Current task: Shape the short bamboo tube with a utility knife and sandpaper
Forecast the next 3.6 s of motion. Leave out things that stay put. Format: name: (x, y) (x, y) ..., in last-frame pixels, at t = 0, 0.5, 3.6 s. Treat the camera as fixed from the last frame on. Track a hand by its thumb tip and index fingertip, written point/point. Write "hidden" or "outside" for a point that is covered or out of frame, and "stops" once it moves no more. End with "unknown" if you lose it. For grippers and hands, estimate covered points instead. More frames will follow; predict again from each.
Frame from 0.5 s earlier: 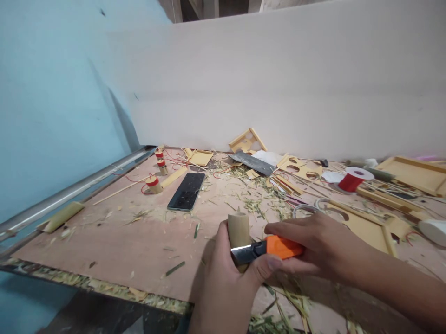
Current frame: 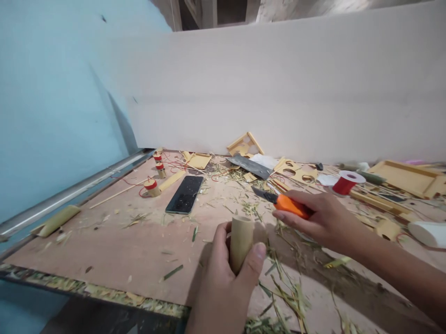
orange utility knife: (287, 205) (280, 232) (279, 257)
right hand: (273, 211)/(298, 218) (271, 247)/(280, 239) (273, 281)/(274, 266)

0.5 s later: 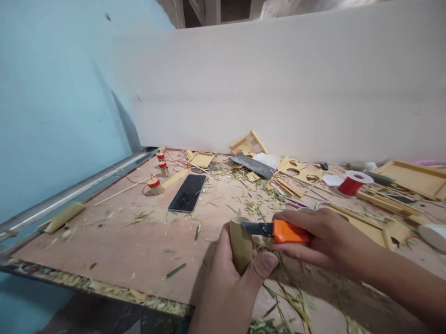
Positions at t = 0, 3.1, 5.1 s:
orange utility knife: (284, 232) (283, 257) (266, 169)
right hand: (275, 247)/(284, 239) (278, 281)/(278, 267) (255, 173)/(258, 169)

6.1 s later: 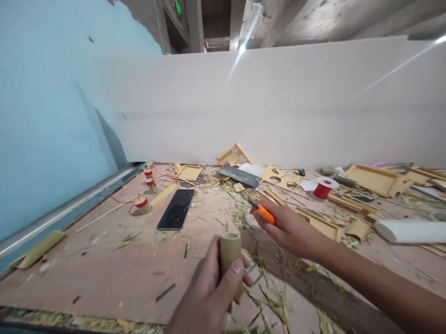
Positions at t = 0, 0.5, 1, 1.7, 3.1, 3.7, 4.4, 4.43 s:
short bamboo tube: (231, 254) (227, 238) (230, 223) (228, 224) (220, 207) (217, 205) stops
orange utility knife: (265, 214) (262, 245) (261, 230) (264, 221) (248, 208) stops
left hand: (238, 248)/(237, 249) (246, 242)/(237, 238) (248, 225)/(243, 227) (245, 223)/(238, 227) (233, 207)/(227, 209) (229, 202)/(227, 207) (228, 201)/(224, 205) (228, 202)/(223, 205)
right hand: (257, 220)/(263, 226) (252, 256)/(255, 259) (251, 237)/(258, 242) (258, 227)/(256, 236) (240, 209)/(246, 219) (240, 209)/(249, 224) stops

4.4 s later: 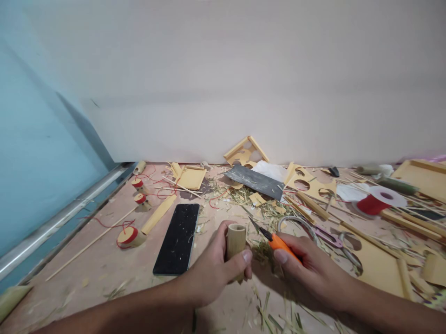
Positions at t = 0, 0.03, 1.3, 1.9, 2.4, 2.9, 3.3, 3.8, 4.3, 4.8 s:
short bamboo tube: (236, 246) (236, 246) (237, 242) (238, 244) (232, 256) (236, 261) (236, 261) (239, 258) (244, 258) (239, 265)
orange utility knife: (281, 246) (281, 246) (277, 244) (277, 243) (280, 248) (280, 249) (278, 251) (274, 251) (284, 273) (288, 247)
left hand: (256, 250)/(244, 241) (256, 250)/(244, 241) (262, 243)/(246, 249) (264, 243)/(248, 250) (253, 247)/(247, 249) (249, 249)/(246, 246) (250, 250)/(247, 248) (269, 273)/(251, 252) (278, 296)/(256, 258) (261, 242)/(250, 255)
right hand: (272, 252)/(280, 268) (272, 252)/(280, 268) (267, 253)/(277, 263) (264, 253)/(275, 262) (269, 254)/(283, 269) (267, 255)/(281, 269) (267, 260)/(279, 273) (262, 262)/(275, 270) (270, 290)/(285, 291) (276, 254)/(292, 265)

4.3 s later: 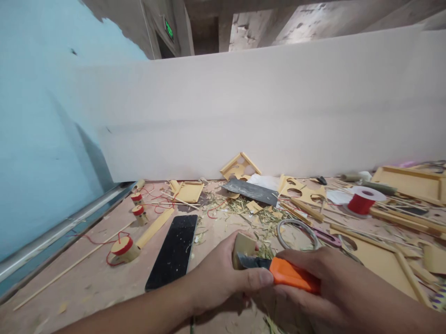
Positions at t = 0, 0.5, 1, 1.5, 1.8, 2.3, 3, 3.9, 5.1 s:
short bamboo tube: (244, 252) (239, 261) (237, 257) (243, 265) (236, 268) (246, 260) (246, 268) (247, 273) (303, 213)
orange utility knife: (287, 273) (288, 246) (288, 245) (289, 250) (290, 251) (292, 247) (292, 249) (294, 251) (323, 267)
left hand: (278, 277)/(256, 256) (258, 230)/(250, 253) (233, 221)/(257, 251) (254, 232)/(259, 265) (264, 247)/(255, 274) (257, 237)/(247, 244) (261, 241)/(249, 245) (247, 230)/(255, 244) unknown
right hand: (274, 291)/(292, 295) (277, 253)/(296, 267) (277, 252)/(298, 266) (278, 255)/(301, 272) (278, 256)/(301, 275) (280, 251)/(303, 270) (282, 254)/(306, 273) (280, 269)/(272, 231) (289, 231)/(297, 200)

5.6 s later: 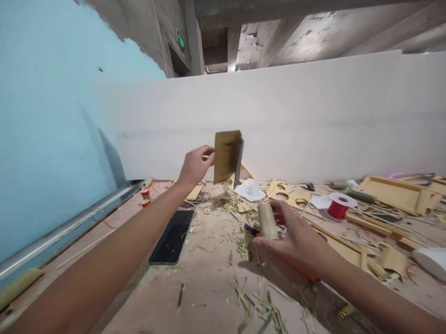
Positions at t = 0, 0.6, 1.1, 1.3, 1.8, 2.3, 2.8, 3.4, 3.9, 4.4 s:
short bamboo tube: (268, 222) (278, 216) (272, 253) (286, 244) (289, 217) (269, 237) (270, 243) (246, 277) (241, 281) (248, 284)
dark gray sandpaper sheet: (229, 158) (230, 212) (239, 206) (250, 228) (260, 265) (245, 279) (244, 301) (224, 309) (222, 298) (215, 312)
left hand: (219, 157)/(219, 157) (211, 209)/(207, 212) (212, 229)/(214, 234) (222, 266)/(241, 262) (251, 311)/(257, 315) (249, 320)/(256, 306) (239, 309)/(243, 259) (222, 309)/(234, 246) (217, 310)/(230, 253) unknown
right hand: (255, 237)/(265, 207) (265, 220)/(271, 200) (260, 286)/(252, 216) (268, 250)/(258, 210) (282, 198)/(259, 224) (258, 242)/(258, 236) (254, 266)/(257, 226) (232, 329)/(230, 260) outside/(217, 264) outside/(228, 276)

